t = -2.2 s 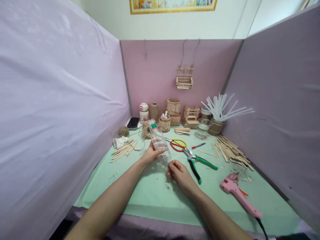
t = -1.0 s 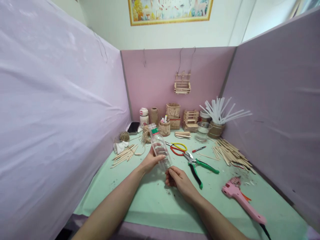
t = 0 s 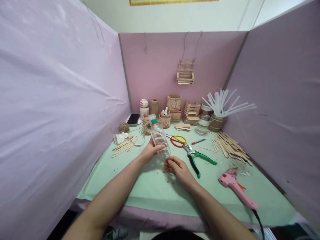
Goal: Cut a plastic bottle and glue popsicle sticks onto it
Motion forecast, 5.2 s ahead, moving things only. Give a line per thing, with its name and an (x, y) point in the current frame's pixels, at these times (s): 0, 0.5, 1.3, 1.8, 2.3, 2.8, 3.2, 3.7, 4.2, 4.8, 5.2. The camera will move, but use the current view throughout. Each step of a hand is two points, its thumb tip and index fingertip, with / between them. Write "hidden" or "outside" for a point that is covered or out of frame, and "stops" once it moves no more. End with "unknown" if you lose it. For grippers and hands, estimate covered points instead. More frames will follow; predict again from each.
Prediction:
left hand: (165, 146)/(161, 136) (166, 144)/(162, 137) (167, 144)/(163, 139) (168, 144)/(163, 139) (168, 145)/(163, 139) (160, 137)/(162, 135) (160, 140)/(159, 136) (152, 132)/(161, 135) (158, 138)/(156, 136) (159, 141)/(157, 133) (160, 141)/(157, 131)
right hand: (167, 159)/(167, 163) (171, 156)/(171, 158) (171, 155)/(171, 157) (172, 155)/(173, 158) (171, 155)/(172, 158) (173, 154)/(173, 158) (174, 155)/(175, 158) (175, 154)/(176, 159) (173, 154)/(175, 159) (169, 153)/(170, 157) (168, 154)/(169, 157)

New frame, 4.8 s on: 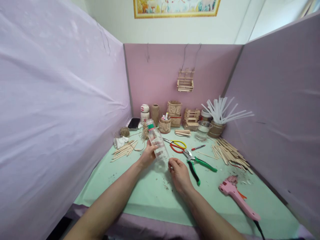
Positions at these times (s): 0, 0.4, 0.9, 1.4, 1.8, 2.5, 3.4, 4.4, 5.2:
white marker with red band: hidden hidden hidden hidden hidden hidden (167, 117) (171, 139) (173, 149)
right hand: (169, 158)/(170, 162) (168, 158)/(168, 162) (169, 159)/(168, 162) (168, 160)/(167, 163) (167, 160)/(167, 163) (172, 160)/(171, 158) (166, 119)/(167, 118) (168, 135)/(170, 138) (172, 140)/(167, 139)

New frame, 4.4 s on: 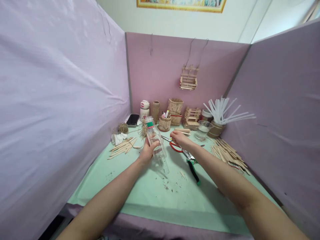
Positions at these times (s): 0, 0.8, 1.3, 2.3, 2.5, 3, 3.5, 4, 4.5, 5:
clear cut plastic bottle: (155, 140) (155, 140) (152, 139) (149, 137) (149, 137) (151, 138) stops
white marker with red band: (171, 139) (175, 149) (174, 155) (178, 160) (177, 161) (177, 161) (178, 160) (178, 160) (177, 162) (180, 161)
left hand: (160, 141)/(155, 136) (160, 141)/(154, 137) (158, 139)/(151, 135) (152, 136)/(148, 133) (153, 136)/(149, 134) (154, 137)/(150, 135) stops
right hand: (169, 134)/(171, 137) (174, 140)/(169, 139) (177, 154)/(171, 149) (164, 155)/(170, 153) (163, 154)/(170, 153) (163, 154)/(171, 154) (164, 155)/(171, 154) (164, 155)/(171, 155) (165, 155)/(171, 155) (171, 152)/(175, 152)

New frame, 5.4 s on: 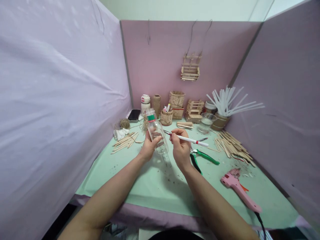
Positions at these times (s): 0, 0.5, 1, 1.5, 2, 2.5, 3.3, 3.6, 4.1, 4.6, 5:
white marker with red band: (189, 139) (182, 142) stops

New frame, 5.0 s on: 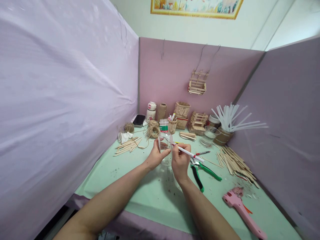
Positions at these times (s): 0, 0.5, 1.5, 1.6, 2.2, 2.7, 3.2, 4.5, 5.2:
clear cut plastic bottle: (166, 143) (166, 143) (154, 136) (154, 137) (157, 137) (154, 136) (156, 136) stops
white marker with red band: (188, 153) (187, 154) (178, 160) (175, 163) (178, 164) (177, 165) (179, 164) (180, 164) (177, 162)
left hand: (170, 149)/(163, 140) (171, 149)/(164, 140) (156, 135)/(155, 133) (156, 136)/(155, 132) (155, 133)/(160, 132) (156, 135)/(157, 133) (158, 139)/(158, 130) (160, 138)/(157, 132) (162, 139)/(157, 131)
right hand: (176, 144)/(177, 148) (177, 144)/(177, 148) (166, 152)/(172, 154) (162, 156)/(170, 156) (166, 154)/(172, 156) (164, 155)/(170, 156) (167, 154)/(172, 155) (167, 154)/(173, 155) (164, 156)/(171, 157)

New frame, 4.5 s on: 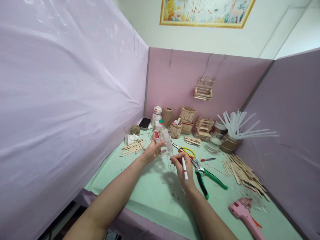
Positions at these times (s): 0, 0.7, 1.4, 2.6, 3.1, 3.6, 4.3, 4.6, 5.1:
right hand: (172, 157)/(177, 158) (169, 159)/(176, 160) stops

